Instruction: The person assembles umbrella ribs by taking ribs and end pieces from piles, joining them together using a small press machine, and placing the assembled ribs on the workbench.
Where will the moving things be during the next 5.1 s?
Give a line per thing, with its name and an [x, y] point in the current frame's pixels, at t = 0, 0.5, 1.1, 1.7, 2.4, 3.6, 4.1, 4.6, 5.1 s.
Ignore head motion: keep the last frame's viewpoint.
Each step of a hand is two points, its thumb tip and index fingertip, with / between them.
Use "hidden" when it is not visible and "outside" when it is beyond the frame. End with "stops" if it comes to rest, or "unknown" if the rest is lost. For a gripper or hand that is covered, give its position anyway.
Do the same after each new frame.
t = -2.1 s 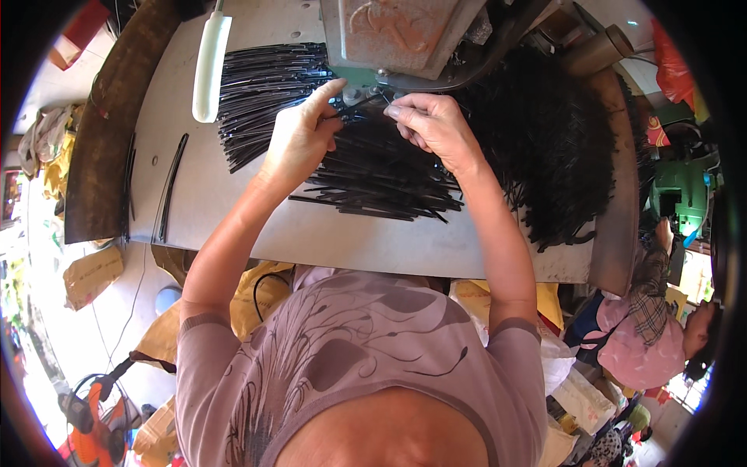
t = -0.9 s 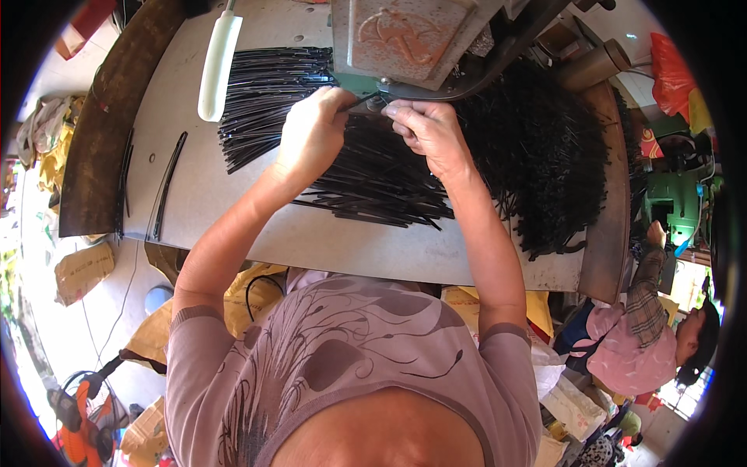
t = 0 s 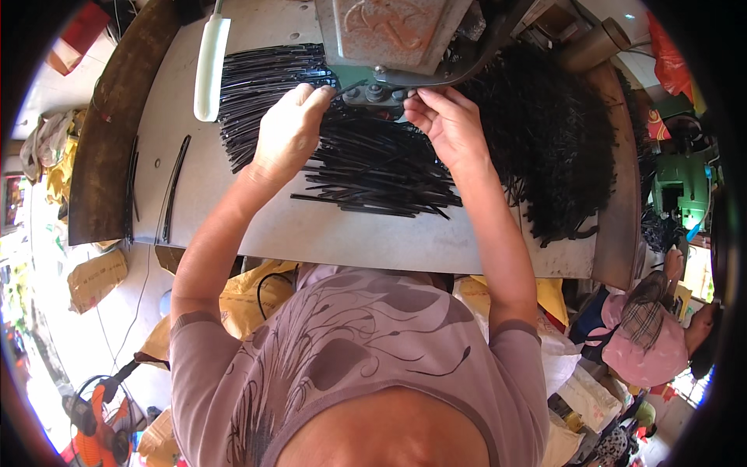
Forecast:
black umbrella rib assembly: [423, 90] [417, 90] [413, 88] [337, 103] [375, 87] [372, 83] [382, 85] [380, 131] [332, 154]
left hand: [322, 107]/[328, 93] [344, 104]/[346, 90] [344, 105]/[348, 90] [328, 116]/[329, 116] [367, 108]/[371, 117] [343, 79]/[351, 88] [336, 81]/[347, 90] [343, 92]/[347, 95] [353, 119]/[352, 118]
right hand: [424, 89]/[419, 87] [417, 85]/[410, 80] [412, 84]/[408, 79] [421, 103]/[416, 104] [431, 81]/[421, 80] [427, 82]/[412, 83] [427, 87]/[416, 88] [558, 149]/[556, 138] [448, 124]/[444, 107]

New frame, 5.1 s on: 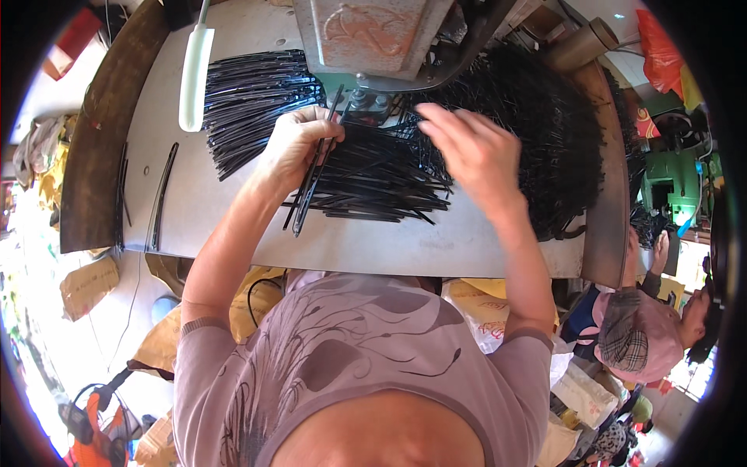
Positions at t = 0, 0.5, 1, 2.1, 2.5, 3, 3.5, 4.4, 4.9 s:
black umbrella rib assembly: [316, 161] [315, 165] [316, 166] [326, 160] [332, 160] [213, 172] [159, 184] stops
thin black tipped rod: hidden [416, 162] [419, 164] [369, 174] [357, 176] [206, 195] [150, 206] hidden hidden
left hand: [338, 126]/[336, 124] [345, 122]/[342, 120] [348, 122]/[346, 120] [356, 115]/[349, 122] [355, 111]/[350, 118] [252, 121]/[242, 126] [357, 165]/[355, 158] [342, 114]/[341, 99] [340, 113]/[344, 100]
right hand: [432, 129]/[428, 113] [375, 97]/[368, 106] [373, 98]/[366, 105] [364, 102]/[361, 115] [365, 103]/[361, 116] [453, 117]/[449, 120] [418, 141]/[411, 135] [411, 90]/[406, 88] [403, 90]/[397, 86]

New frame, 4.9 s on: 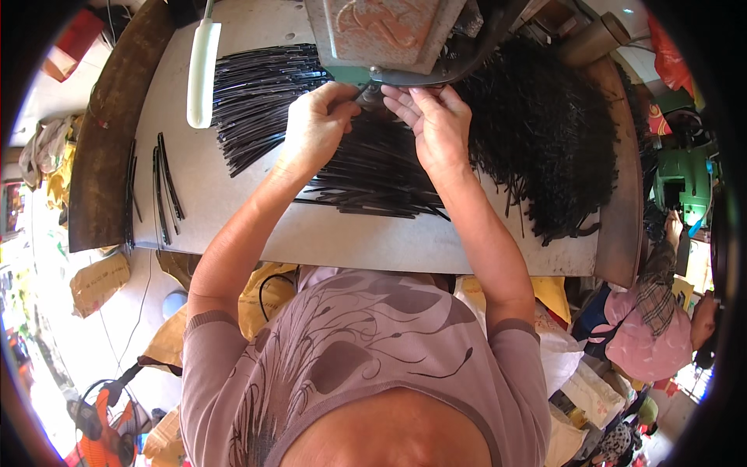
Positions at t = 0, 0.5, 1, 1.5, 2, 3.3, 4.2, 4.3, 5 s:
black umbrella rib assembly: [353, 99] [350, 98] [355, 95] [425, 126] [427, 152] [398, 123] [396, 108] [390, 100] [370, 86]
left hand: [353, 107]/[356, 94] [356, 104]/[359, 92] [353, 103]/[359, 91] [397, 122]/[399, 128] [295, 124]/[301, 117] [335, 109]/[344, 89] [350, 138]/[345, 110] [365, 141]/[361, 126] [344, 75]/[350, 87]
right hand: [417, 84]/[411, 80] [418, 84]/[415, 84] [418, 84]/[413, 83] [452, 111]/[444, 108] [428, 119]/[427, 132] [384, 93]/[384, 107] [408, 97]/[394, 94] [422, 87]/[408, 84] [426, 78]/[413, 77]

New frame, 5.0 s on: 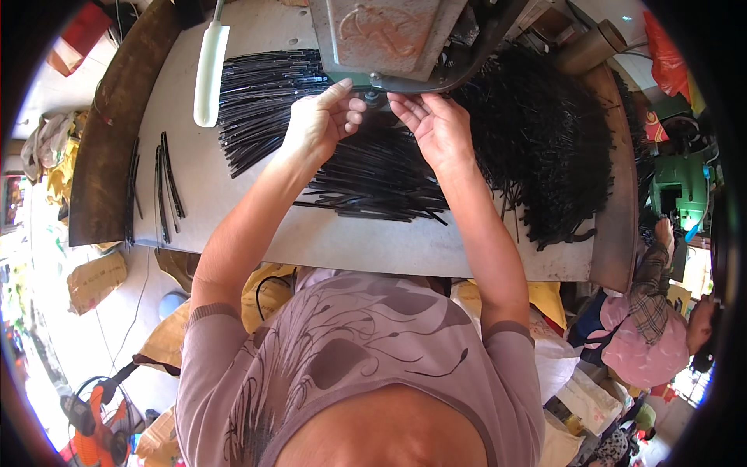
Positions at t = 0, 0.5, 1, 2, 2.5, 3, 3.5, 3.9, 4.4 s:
black umbrella rib assembly: [371, 91] [372, 88] [381, 147] [328, 157] [331, 159] [335, 157] [328, 159] [343, 153] [346, 153]
thin black tipped rod: hidden hidden hidden [431, 171] [434, 168] [430, 171] [417, 174] [391, 171] [382, 173]
left hand: [347, 80]/[352, 92] [337, 80]/[348, 92] [369, 115]/[371, 113] [357, 121]/[362, 105] [361, 122]/[364, 104] [362, 127]/[365, 105] [358, 125]/[354, 134] [369, 117]/[366, 125] [368, 112]/[364, 122]
right hand: [426, 85]/[413, 84] [469, 115]/[457, 117] [539, 152]/[538, 141] [390, 102]/[387, 109] [387, 95]/[382, 107] [385, 97]/[379, 105] [388, 112]/[384, 122] [378, 102]/[373, 112] [376, 102]/[374, 114]

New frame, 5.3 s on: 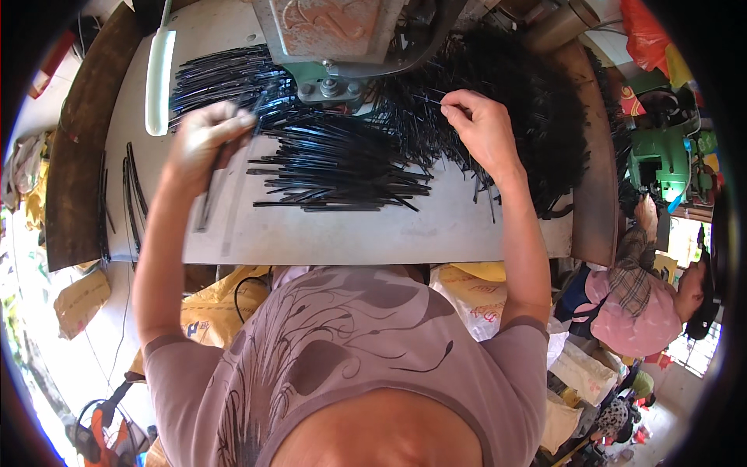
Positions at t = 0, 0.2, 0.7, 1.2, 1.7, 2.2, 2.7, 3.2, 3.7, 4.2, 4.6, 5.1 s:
black umbrella rib assembly: [217, 169] [144, 197] [134, 197] stops
black umbrella rib assembly: hidden hidden hidden hidden [303, 105] [306, 92] [310, 92] [350, 114] [376, 91] [392, 93] [389, 87] [379, 82]
black channel rib: hidden hidden hidden hidden hidden hidden hidden hidden hidden [259, 119] [263, 140] [284, 109]
thin hooked wire: hidden hidden hidden [417, 123] [365, 111] [352, 98] [351, 93] hidden hidden hidden hidden hidden
left hand: [252, 118]/[242, 131] [157, 165]/[146, 160] [293, 120]/[294, 114] [297, 123]/[300, 117] [300, 114]/[310, 100] [296, 102]/[307, 85] [302, 102]/[314, 86] [347, 138]/[346, 115] [257, 127]/[259, 119] [303, 159]/[299, 145] [297, 146]/[303, 132] [287, 118]/[306, 90]
right hand: [448, 106]/[444, 106] [446, 103]/[443, 99] [446, 115]/[451, 116] [421, 107]/[423, 112] [363, 111]/[361, 118] [351, 103]/[349, 106] [348, 96]/[347, 98] [343, 94]/[341, 105] [382, 83]/[373, 91] [391, 89]/[387, 91] [384, 82]/[383, 81] [376, 78]/[375, 76]

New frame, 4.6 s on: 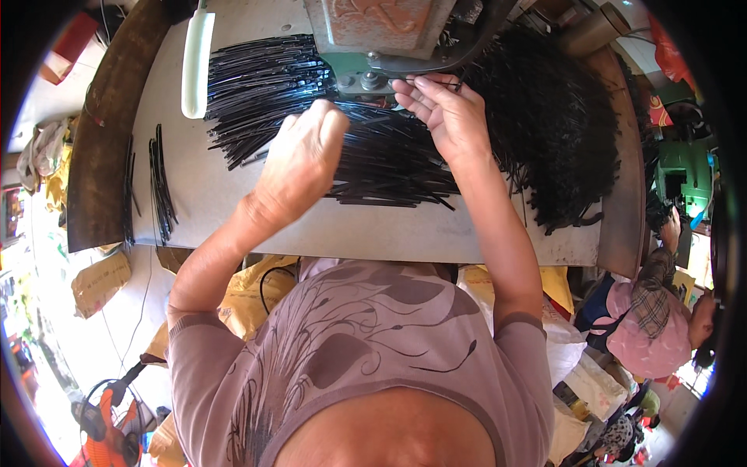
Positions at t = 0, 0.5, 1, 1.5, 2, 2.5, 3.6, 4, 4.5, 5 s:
black umbrella rib assembly: [427, 84] [417, 78] [413, 77] [413, 77] [374, 76] [360, 158] [373, 70] [375, 75] [356, 79] [314, 140]
black channel rib: [298, 131] [320, 101] [320, 101] [319, 102] [304, 93] hidden hidden hidden hidden hidden
left hand: [333, 139]/[340, 125] [323, 109]/[342, 82] [323, 108]/[340, 85] [322, 107]/[341, 83] [302, 103]/[333, 79] [360, 147]/[359, 163] [341, 62]/[347, 71] [344, 68]/[350, 79] [329, 71]/[337, 79] [334, 91]/[335, 91]
right hand: [422, 79]/[421, 77] [415, 74]/[413, 71] [411, 71]/[411, 71] [409, 72]/[409, 72] [424, 75]/[425, 77] [374, 123]/[383, 121] [431, 69]/[420, 68] [435, 71]/[421, 72] [503, 118]/[503, 111] [568, 154]/[567, 146]

